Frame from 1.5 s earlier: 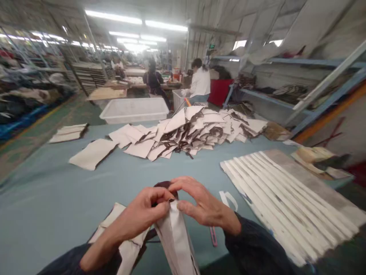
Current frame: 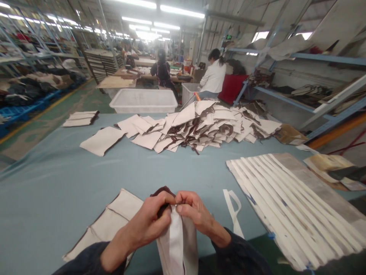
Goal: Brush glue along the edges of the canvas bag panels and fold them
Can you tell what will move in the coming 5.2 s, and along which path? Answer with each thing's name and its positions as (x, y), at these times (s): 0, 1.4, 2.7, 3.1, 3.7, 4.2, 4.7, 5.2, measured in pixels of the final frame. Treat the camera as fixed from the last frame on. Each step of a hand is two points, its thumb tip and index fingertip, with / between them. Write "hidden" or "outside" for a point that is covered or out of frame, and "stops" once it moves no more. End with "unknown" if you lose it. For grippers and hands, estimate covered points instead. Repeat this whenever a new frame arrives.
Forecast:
cream canvas bag with brown lining: (177, 237) (185, 247) hidden hidden (201, 257) (197, 265) (200, 250) (193, 224)
left hand: (167, 207)/(174, 211) (184, 228)/(166, 243) unknown
right hand: (177, 210)/(181, 211) (183, 232)/(182, 235) unknown

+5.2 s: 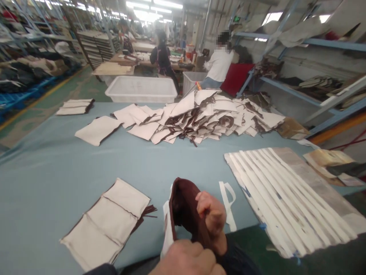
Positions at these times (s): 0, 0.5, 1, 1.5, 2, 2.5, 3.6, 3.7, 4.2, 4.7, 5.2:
cream canvas bag with brown lining: (182, 215) (173, 217) (171, 240) (176, 196) (176, 200) (173, 191) (150, 204) (150, 204) (147, 199) (147, 213) (147, 217)
white fabric strip: hidden hidden hidden hidden hidden hidden hidden (156, 201) (150, 198) (148, 199) (163, 202)
right hand: (218, 210)/(200, 219) (213, 196)/(195, 208) (186, 194)/(182, 195) (181, 209)/(187, 199) (189, 212)/(192, 205) (166, 207)/(167, 207) (156, 197)/(161, 202) (156, 197)/(161, 203) (151, 198)/(157, 207) (148, 196)/(157, 205) (161, 196)/(169, 210)

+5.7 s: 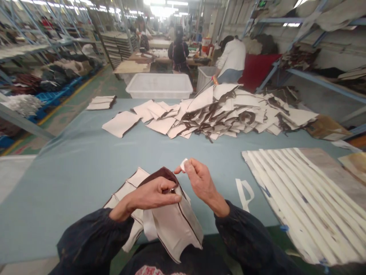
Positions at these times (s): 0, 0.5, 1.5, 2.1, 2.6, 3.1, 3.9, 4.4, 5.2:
cream canvas bag with brown lining: (170, 215) (181, 198) (186, 203) (186, 201) (190, 194) (192, 208) (178, 180) (102, 180) hidden
white fabric strip: (184, 165) (189, 169) (198, 182) (201, 184) (210, 190) (181, 225) hidden hidden (139, 185)
left hand: (183, 199)/(163, 196) (183, 189)/(181, 202) (202, 216)/(192, 228) (187, 213)/(177, 223) (177, 191)/(183, 202) (179, 196)/(189, 209) (174, 203)/(182, 193) (57, 170)/(68, 175) (110, 198)/(119, 201)
right hand: (185, 163)/(180, 176) (187, 172)/(189, 182) (199, 184)/(201, 197) (209, 187)/(205, 196) (214, 197)/(210, 204) (186, 231)/(191, 239) unknown

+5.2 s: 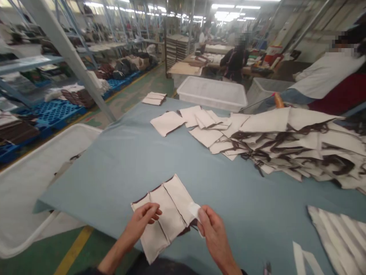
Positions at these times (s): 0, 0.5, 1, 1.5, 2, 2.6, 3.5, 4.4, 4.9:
white fabric strip: (196, 212) (226, 218) (245, 232) (231, 225) (247, 225) (253, 240) (254, 209) (237, 219) (244, 225)
left hand: (158, 206)/(160, 209) (235, 220)/(228, 219) (248, 225)/(237, 229) (239, 227)/(230, 232) (246, 231)/(245, 230) (255, 244)/(244, 255) (258, 214)/(252, 219) (236, 211)/(232, 218) (243, 218)/(238, 226)
right hand: (198, 208)/(198, 223) (233, 223)/(224, 230) (259, 234)/(251, 244) (235, 224)/(229, 227) (254, 208)/(243, 209) (279, 215)/(266, 220) (260, 207)/(248, 208) (242, 228)/(237, 217) (251, 230)/(241, 219)

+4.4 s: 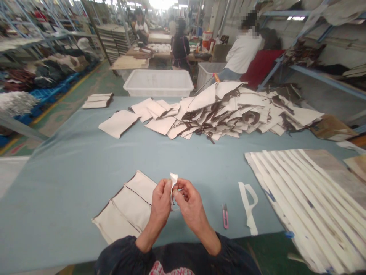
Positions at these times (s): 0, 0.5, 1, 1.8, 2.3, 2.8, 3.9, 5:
white fabric strip: (173, 186) (178, 188) (178, 189) (176, 190) (171, 202) (171, 197) (174, 211) (195, 187)
left hand: (172, 180)/(173, 188) (177, 183)/(178, 191) (179, 181)/(177, 192) (178, 179)/(173, 189) (178, 193)/(174, 193) (177, 184)/(174, 192) (186, 200)/(180, 207) (190, 199)/(187, 193)
right hand: (173, 191)/(173, 184) (179, 189)/(178, 185) (179, 186)/(178, 184) (184, 179)/(175, 190) (180, 188)/(179, 188) (173, 197)/(171, 199) (177, 204)/(172, 201) (194, 188)/(195, 196)

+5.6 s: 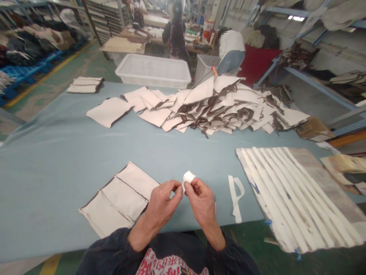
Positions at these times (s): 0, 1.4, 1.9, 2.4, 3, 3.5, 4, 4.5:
white fabric strip: (187, 180) (177, 193) (177, 186) (180, 184) (184, 215) (176, 199) (174, 201) (171, 198)
left hand: (182, 190)/(184, 193) (169, 179)/(177, 192) (177, 185)/(177, 194) (176, 189)/(178, 198) (176, 197)/(177, 196) (172, 191)/(171, 196) (171, 193)/(172, 195) (165, 188)/(169, 188)
right hand: (185, 182)/(185, 189) (182, 182)/(181, 189) (179, 186)/(175, 186) (181, 184)/(178, 191) (176, 198)/(182, 203) (183, 190)/(172, 197) (170, 191)/(167, 195) (165, 185)/(166, 194)

